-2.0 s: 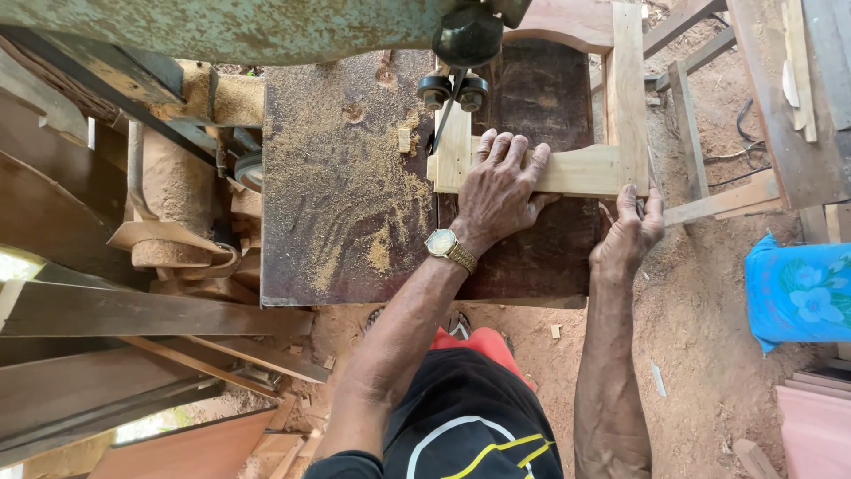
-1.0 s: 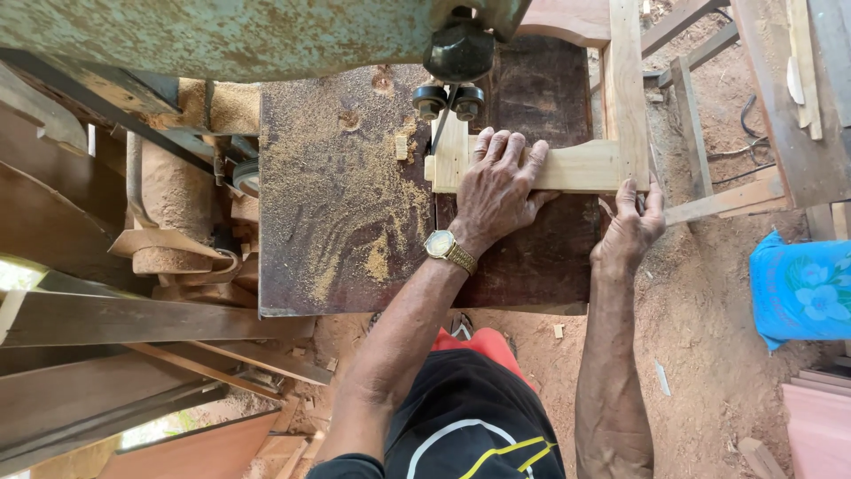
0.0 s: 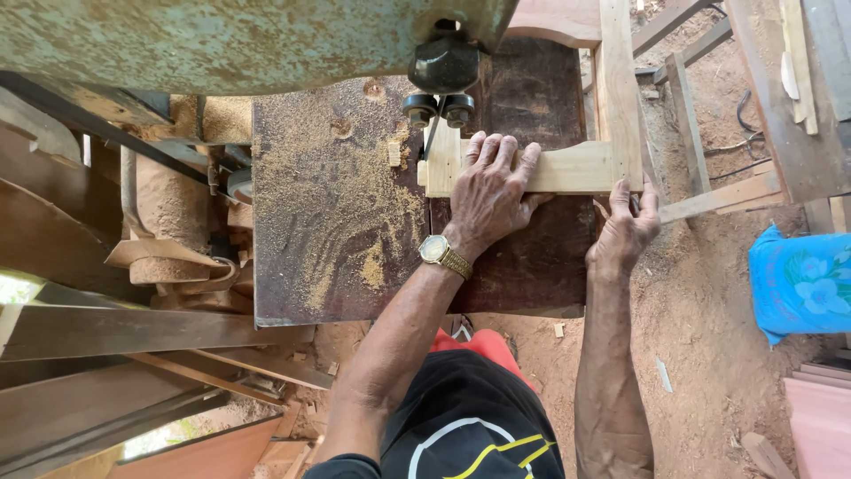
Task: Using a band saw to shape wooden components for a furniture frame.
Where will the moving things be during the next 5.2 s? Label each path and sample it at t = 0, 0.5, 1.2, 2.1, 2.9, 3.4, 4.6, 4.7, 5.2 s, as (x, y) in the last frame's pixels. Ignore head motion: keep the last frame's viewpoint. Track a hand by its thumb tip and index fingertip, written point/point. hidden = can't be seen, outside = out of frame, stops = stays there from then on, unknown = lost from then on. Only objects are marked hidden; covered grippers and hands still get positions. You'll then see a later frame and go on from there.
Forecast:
wooden frame with a pinkish curved rail: (532, 90) (531, 88) (531, 85) (532, 79) (549, 66) (474, 115) (400, 253) (420, 268) (467, 241)
left hand: (551, 195)/(532, 142) (551, 193)/(533, 140) (551, 190)/(534, 136) (548, 184)/(536, 131) (559, 178)/(547, 128) (506, 220)/(468, 165) (420, 351)/(427, 297) (424, 376)/(426, 319) (481, 340)/(483, 295)
right hand: (620, 182)/(637, 169) (621, 178)/(636, 165) (621, 175)/(635, 162) (622, 169)/(637, 154) (634, 164)/(645, 157) (609, 203)/(587, 191) (495, 315)/(491, 281) (512, 340)/(514, 296) (610, 278)/(564, 271)

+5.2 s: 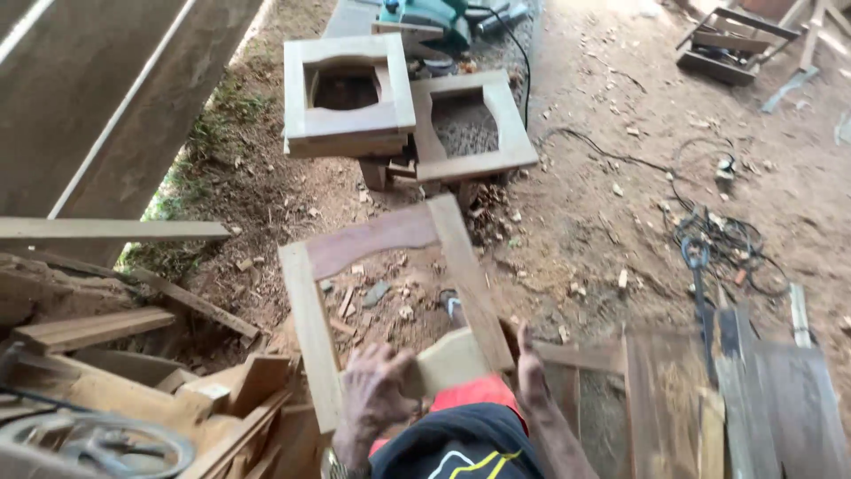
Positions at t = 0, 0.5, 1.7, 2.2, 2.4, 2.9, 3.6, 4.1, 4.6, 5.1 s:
wooden frame with a pinkish curved rail: (395, 310) (386, 204) hidden hidden hidden hidden hidden outside stops
wooden frame with a tan-brown curved rail: (467, 124) (496, 263) (691, 313) (725, 347) (709, 369) (627, 282) (564, 286) (445, 312) (445, 298) (439, 294)
left hand: (413, 400)/(411, 358) (407, 263)/(395, 240) (353, 364)/(358, 366) (353, 366)/(352, 367) unknown
right hand: (522, 327)/(489, 325) (493, 308)/(478, 319) (687, 410)/(675, 402) (735, 417)/(730, 412) (775, 419)/(759, 415) (699, 327)/(677, 333) (656, 319)/(643, 300) (555, 371)/(564, 365) (540, 364)/(565, 354) (532, 362)/(564, 344)

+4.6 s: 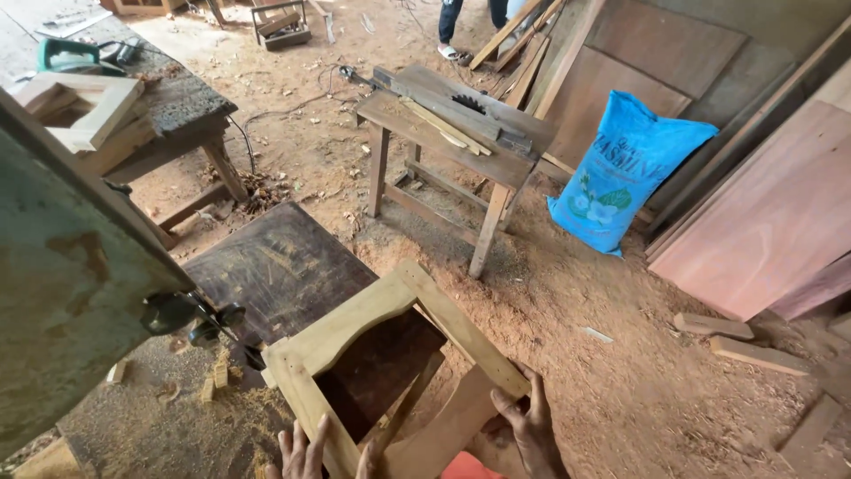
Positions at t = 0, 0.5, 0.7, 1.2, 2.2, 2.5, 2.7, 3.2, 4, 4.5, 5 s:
wooden frame with a tan-brown curved rail: (391, 382) (386, 381) (389, 375) (419, 373) (417, 374) stops
left hand: (365, 449)/(320, 417) (353, 447)/(314, 429) (348, 463)/(337, 429) outside/(364, 437) outside/(362, 463) outside/(361, 463) outside/(360, 464) stops
right hand: (493, 389)/(511, 367) (485, 391)/(505, 360) (491, 382)/(507, 355) (530, 371)/(537, 356) (532, 376)/(529, 352) (531, 375)/(529, 351) (533, 379)/(533, 352) (533, 376)/(531, 352) stops

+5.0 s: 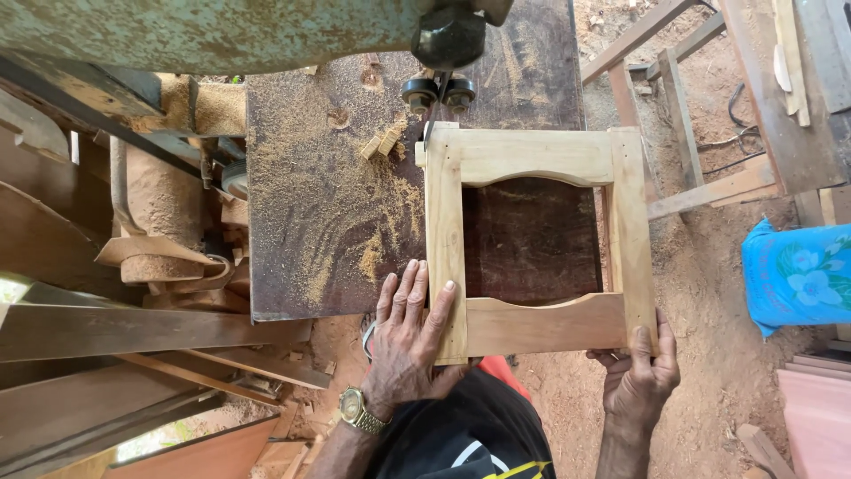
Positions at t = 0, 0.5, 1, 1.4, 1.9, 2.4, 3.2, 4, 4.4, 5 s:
wooden frame with a tan-brown curved rail: (537, 241) (537, 236) (536, 233) (538, 227) (578, 220) (553, 169) (533, 103) (531, 93) stops
left hand: (472, 357)/(449, 280) (474, 354)/(449, 277) (472, 351)/(448, 274) (472, 346)/(449, 269) (505, 341)/(497, 285) (587, 286)/(568, 222) (573, 201)/(548, 146) (571, 191)/(545, 138) stops
right hand: (641, 328)/(649, 304) (641, 325)/(649, 302) (641, 323)/(649, 300) (643, 316)/(650, 292) (666, 319)/(673, 296) (652, 263)/(655, 255) (625, 200)/(638, 186) (622, 192)/(645, 173) stops

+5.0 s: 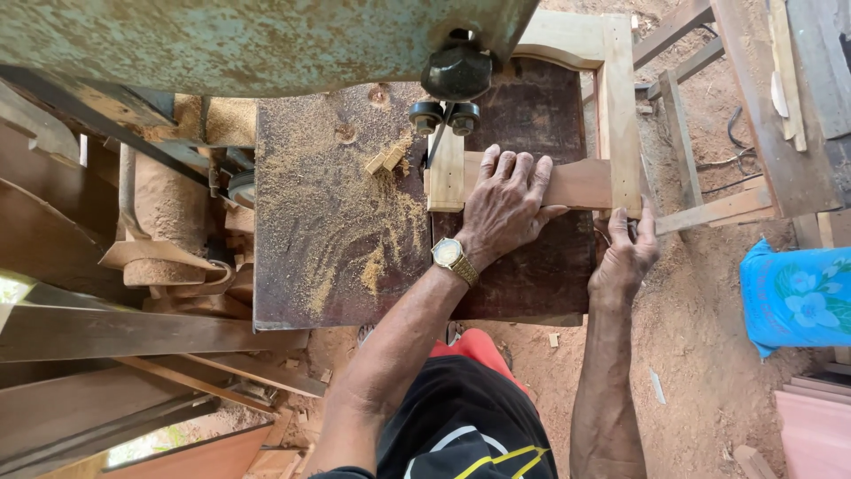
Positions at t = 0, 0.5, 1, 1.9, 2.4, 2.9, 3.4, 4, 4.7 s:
wooden frame with a tan-brown curved rail: (531, 112) (530, 110) (531, 106) (533, 104) (532, 100) (532, 98) (539, 87) (588, 267) (564, 196)
left hand: (567, 207)/(541, 155) (567, 205)/(543, 154) (567, 202)/(543, 152) (568, 197)/(544, 148) (570, 194)/(545, 143) (571, 189)/(545, 139) (575, 183)/(549, 131) (539, 406)/(578, 313) (544, 296)/(539, 259)
right hand: (617, 210)/(639, 193) (618, 207)/(641, 189) (618, 206)/(640, 188) (618, 202)/(640, 185) (620, 197)/(640, 180) (618, 194)/(639, 176) (624, 184)/(647, 168) (683, 305)/(713, 297) (652, 286)/(661, 278)

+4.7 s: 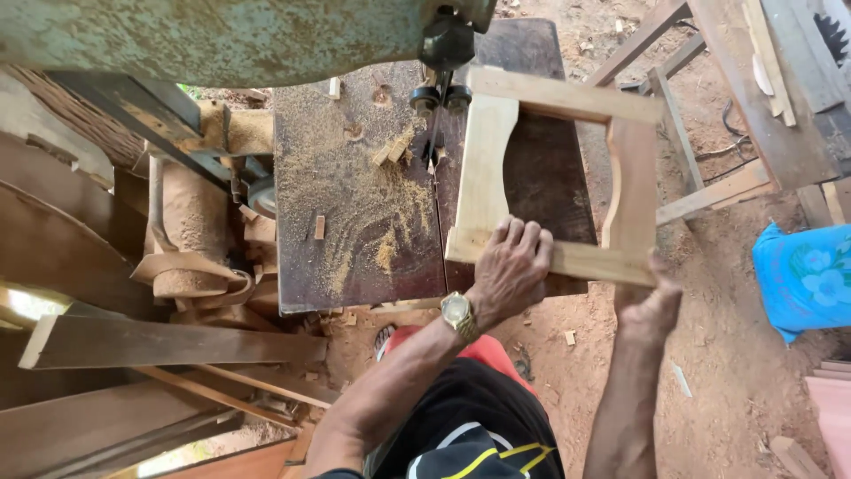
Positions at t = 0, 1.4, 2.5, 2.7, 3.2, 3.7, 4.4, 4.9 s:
wooden frame with a tan-brown curved rail: (558, 178) (521, 115) (521, 110) stops
left hand: (547, 270)/(540, 236) (547, 206)/(527, 164) (547, 201)/(526, 159) stops
right hand: (648, 255)/(656, 249) (604, 194)/(624, 182) (603, 187)/(624, 174) stops

